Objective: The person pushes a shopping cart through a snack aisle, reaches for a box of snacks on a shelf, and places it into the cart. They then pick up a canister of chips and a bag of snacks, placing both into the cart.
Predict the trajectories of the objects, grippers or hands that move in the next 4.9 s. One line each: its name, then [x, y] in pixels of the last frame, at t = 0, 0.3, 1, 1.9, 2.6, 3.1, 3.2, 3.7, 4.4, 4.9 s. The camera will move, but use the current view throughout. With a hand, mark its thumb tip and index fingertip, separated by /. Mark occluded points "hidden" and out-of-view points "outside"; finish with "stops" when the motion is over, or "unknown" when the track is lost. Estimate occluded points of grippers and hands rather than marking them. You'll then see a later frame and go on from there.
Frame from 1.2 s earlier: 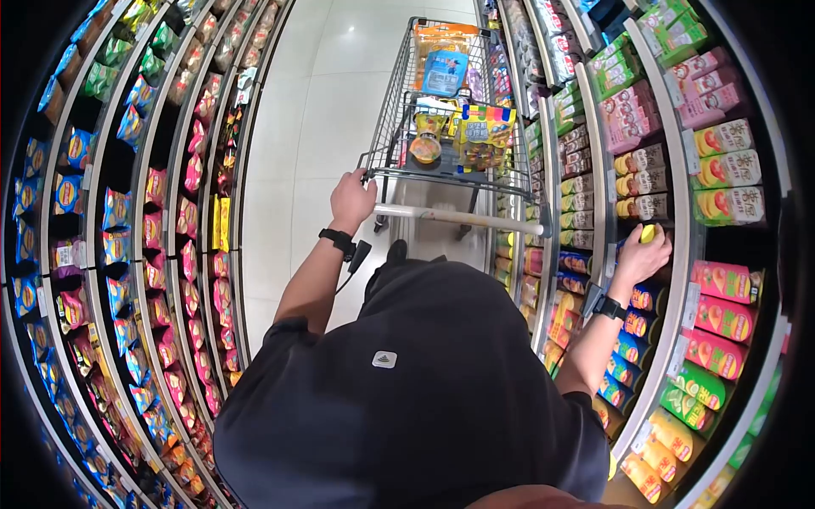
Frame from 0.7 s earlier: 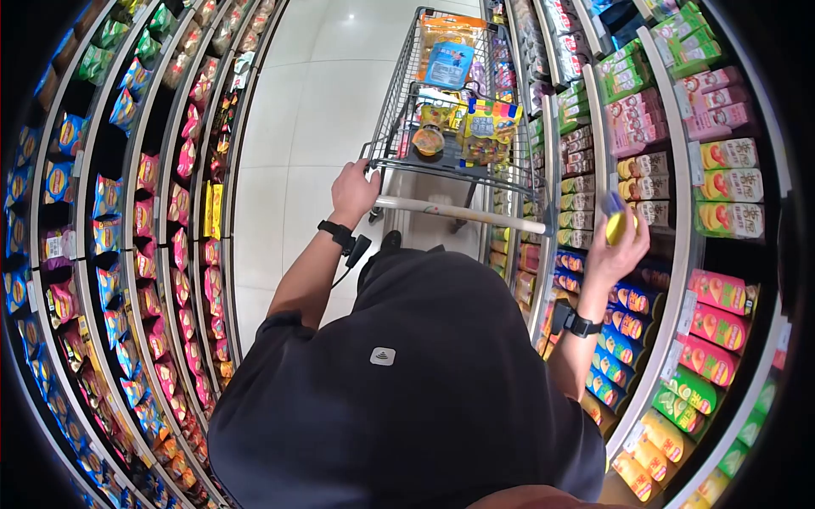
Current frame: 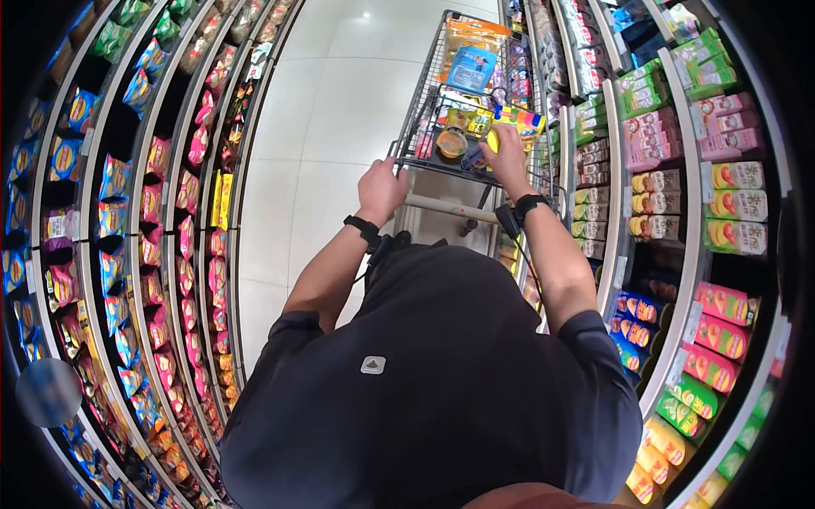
metal shopping cart: [469, 127] [471, 125] [481, 124] [481, 117] [490, 100] [493, 88] [492, 87] [491, 82] [490, 61] [486, 17]
blue chips canister with yellow lid: [483, 149] [484, 143] [473, 122] stops
yellow snack bag with colorful striped edges: [520, 130] [520, 130] [520, 130] [520, 130] [520, 130] [517, 114] [513, 114] [506, 111] [562, 48] [540, 4]
left hand: [403, 172]/[395, 164] [403, 174]/[395, 165] [406, 174]/[397, 161] [404, 158]/[395, 147] [408, 144]/[401, 130] [417, 125]/[412, 114] [418, 125]/[413, 114] [415, 112]/[410, 104] [402, 77]/[398, 71] [420, 35]/[413, 31]
right hand: [481, 146]/[492, 126] [486, 131]/[499, 115] [555, 196]/[565, 190] [549, 188]/[556, 184] [540, 169]/[547, 158] [516, 141]/[519, 142] [514, 141]/[516, 142] [511, 134]/[513, 135] [570, 83]/[570, 79] [570, 39]/[566, 33]

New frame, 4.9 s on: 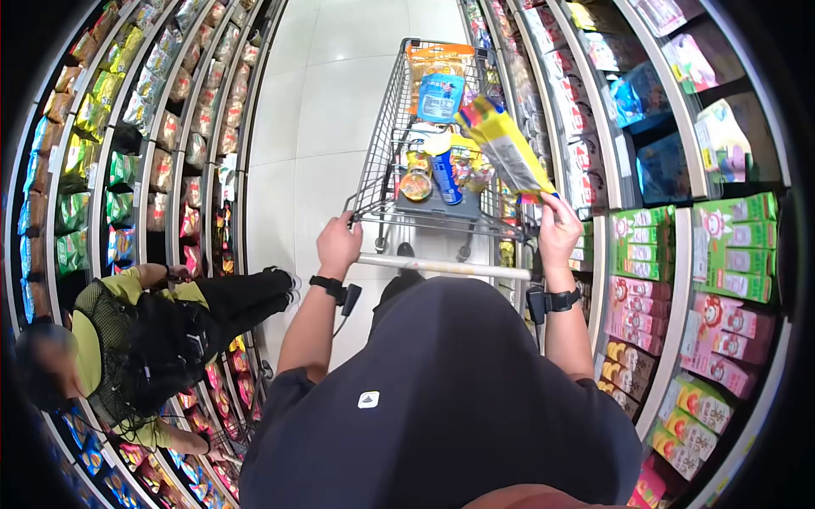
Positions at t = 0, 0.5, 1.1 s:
metal shopping cart: [438, 159] [441, 100] [441, 62]
yellow snack bag with colorful striped edges: [507, 150] [492, 155] [471, 115]
left hand: [358, 224]/[351, 214] [375, 177]/[364, 168] [373, 128]/[363, 125]
right hand: [548, 205]/[545, 195] [535, 185]/[532, 180] [521, 127]/[517, 126]

